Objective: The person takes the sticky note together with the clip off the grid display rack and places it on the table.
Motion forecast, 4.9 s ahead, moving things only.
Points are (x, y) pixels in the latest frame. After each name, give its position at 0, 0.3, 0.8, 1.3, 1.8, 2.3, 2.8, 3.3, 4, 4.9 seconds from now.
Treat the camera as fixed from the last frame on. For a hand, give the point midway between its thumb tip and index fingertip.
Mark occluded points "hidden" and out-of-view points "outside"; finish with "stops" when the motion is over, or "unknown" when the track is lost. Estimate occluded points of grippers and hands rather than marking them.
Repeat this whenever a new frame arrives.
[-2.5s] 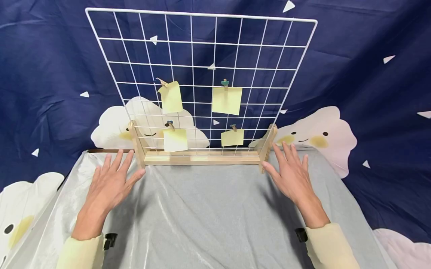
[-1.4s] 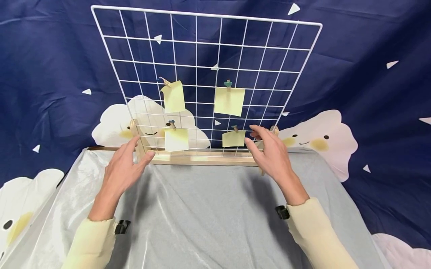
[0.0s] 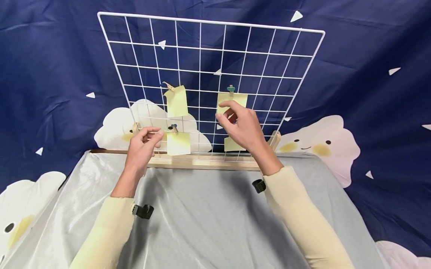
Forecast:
yellow sticky note: (176, 102) (176, 102) (176, 102) (176, 102) (176, 102) (176, 102) (176, 102) (168, 106) stops
left hand: (167, 130) (167, 126) (172, 119) (175, 118) (176, 116) (175, 117) (174, 115) (172, 114) (171, 114) (166, 118)
right hand: (223, 111) (217, 110) (205, 102) (192, 95) (177, 86) (171, 83) (170, 85) (169, 84) (169, 78) (178, 81)

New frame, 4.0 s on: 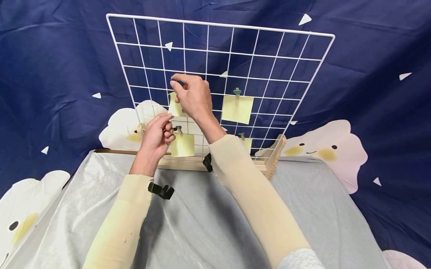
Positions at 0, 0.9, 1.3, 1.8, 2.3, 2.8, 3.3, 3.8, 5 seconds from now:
yellow sticky note: (176, 106) (178, 107) (179, 113) (176, 118) (170, 122) (164, 129) (158, 137) (151, 142) (137, 152)
wooden clip with blue decoration: (173, 81) (181, 84) (190, 91) (202, 96) (221, 103) (231, 111) (241, 121) (253, 135) (284, 154)
left hand: (176, 115) (172, 119) (168, 122) (164, 126) (157, 132) (150, 139) (144, 147) (140, 152) (127, 164)
right hand: (176, 80) (184, 83) (194, 89) (206, 97) (224, 105) (235, 111) (245, 120) (257, 133) (288, 154)

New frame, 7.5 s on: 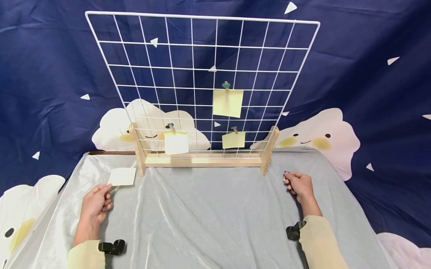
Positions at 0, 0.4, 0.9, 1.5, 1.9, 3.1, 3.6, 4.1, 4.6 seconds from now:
left hand: (118, 185) (118, 187) (116, 187) (113, 184) (116, 181) (135, 168) (142, 160) (153, 154) (162, 150)
right hand: (290, 173) (291, 173) (292, 172) (293, 167) (292, 162) (284, 143) (280, 134) (273, 127) (266, 120)

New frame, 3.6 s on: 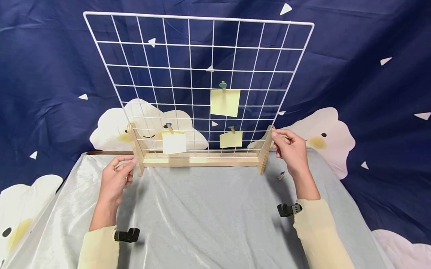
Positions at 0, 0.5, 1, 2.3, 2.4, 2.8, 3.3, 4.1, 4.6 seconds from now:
left hand: (140, 159) (151, 153) (160, 149) (199, 135) (201, 135) (210, 129) (217, 123) (219, 116) (220, 114)
right hand: (276, 133) (269, 126) (263, 119) (248, 101) (247, 100) (244, 95) (239, 90) (229, 86) (226, 82)

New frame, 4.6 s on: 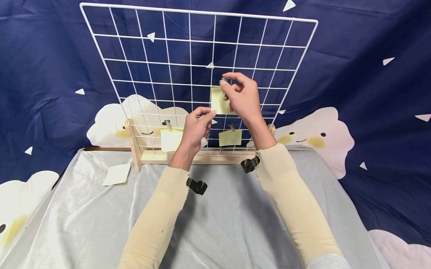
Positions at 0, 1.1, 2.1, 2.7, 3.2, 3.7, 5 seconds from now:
yellow sticky note: (221, 102) (220, 102) (220, 105) (215, 107) (209, 109) (209, 116) (190, 128)
wooden clip with green decoration: (224, 81) (223, 79) (231, 83) (235, 91) (240, 96) (246, 104) (263, 123)
left hand: (220, 112) (221, 115) (216, 117) (210, 120) (204, 122) (200, 124) (181, 131)
right hand: (227, 80) (227, 77) (236, 74) (242, 80) (249, 87) (252, 93) (269, 114)

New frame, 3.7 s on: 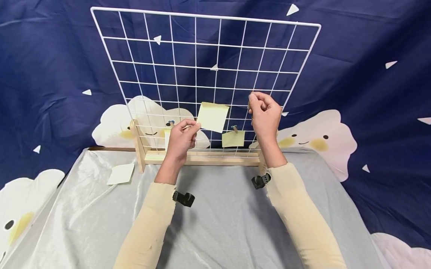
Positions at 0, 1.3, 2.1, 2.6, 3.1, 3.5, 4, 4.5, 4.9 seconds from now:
yellow sticky note: (213, 117) (194, 128) (181, 135) (175, 138) (172, 149) (165, 152) (153, 159) (142, 167) (132, 173)
wooden clip with green decoration: (249, 105) (265, 125) (273, 134) (276, 139) (279, 145) (281, 148) (284, 151) (289, 156) (291, 161)
left hand: (204, 125) (185, 132) (173, 140) (167, 143) (162, 148) (154, 152) (144, 159) (133, 167) (123, 174)
right hand: (256, 95) (272, 115) (279, 124) (282, 129) (285, 134) (286, 138) (291, 142) (294, 147) (297, 152)

